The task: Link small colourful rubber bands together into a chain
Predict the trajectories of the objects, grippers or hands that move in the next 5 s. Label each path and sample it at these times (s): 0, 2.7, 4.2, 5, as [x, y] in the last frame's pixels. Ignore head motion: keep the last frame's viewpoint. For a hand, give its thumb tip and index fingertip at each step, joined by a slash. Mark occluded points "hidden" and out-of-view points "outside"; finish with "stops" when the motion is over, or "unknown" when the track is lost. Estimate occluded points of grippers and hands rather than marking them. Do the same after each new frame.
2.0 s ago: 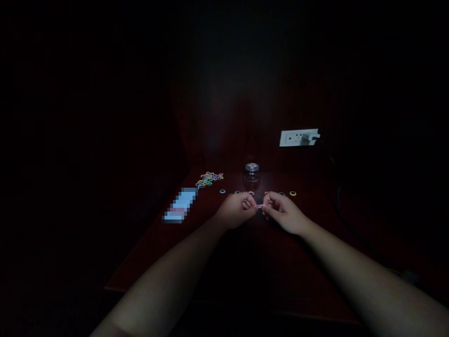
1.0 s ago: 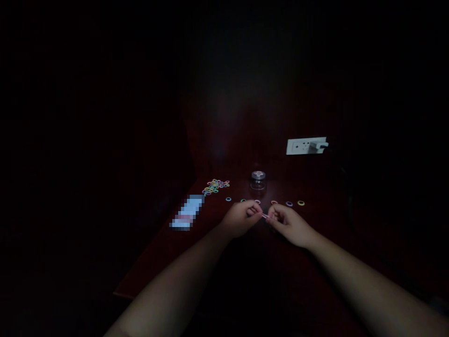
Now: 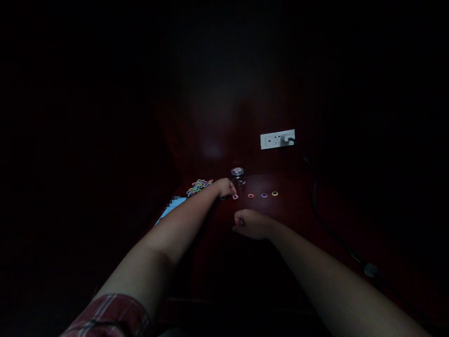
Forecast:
right hand: [235, 229]/[240, 229] [235, 225]/[239, 227] [236, 214]/[241, 216] [237, 214]/[242, 215]

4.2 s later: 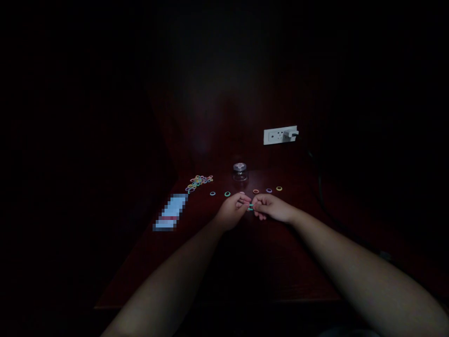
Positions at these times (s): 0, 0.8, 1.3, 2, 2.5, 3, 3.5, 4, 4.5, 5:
right hand: [250, 208]/[254, 210] [251, 208]/[254, 210] [251, 203]/[254, 204] [254, 202]/[257, 203] [253, 200]/[257, 201] [253, 198]/[256, 200] [252, 203]/[249, 200] [251, 205]/[250, 205] stops

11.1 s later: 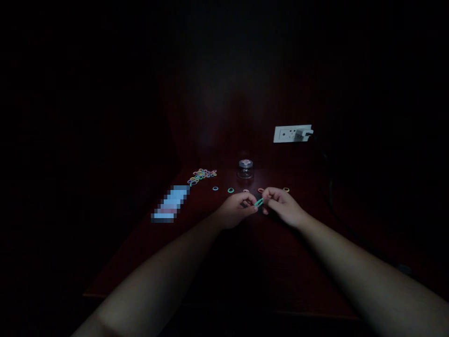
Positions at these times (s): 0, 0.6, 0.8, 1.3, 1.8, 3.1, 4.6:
left hand: [259, 209]/[257, 208] [258, 205]/[255, 204] [257, 203]/[255, 204] [253, 209]/[251, 208] [257, 202]/[254, 204] [250, 200]/[247, 204] [254, 195]/[253, 196]

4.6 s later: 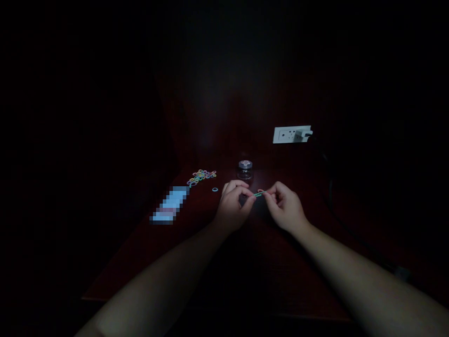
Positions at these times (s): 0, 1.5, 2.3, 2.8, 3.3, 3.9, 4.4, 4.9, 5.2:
right hand: [264, 194]/[269, 200] [259, 200]/[261, 201] stops

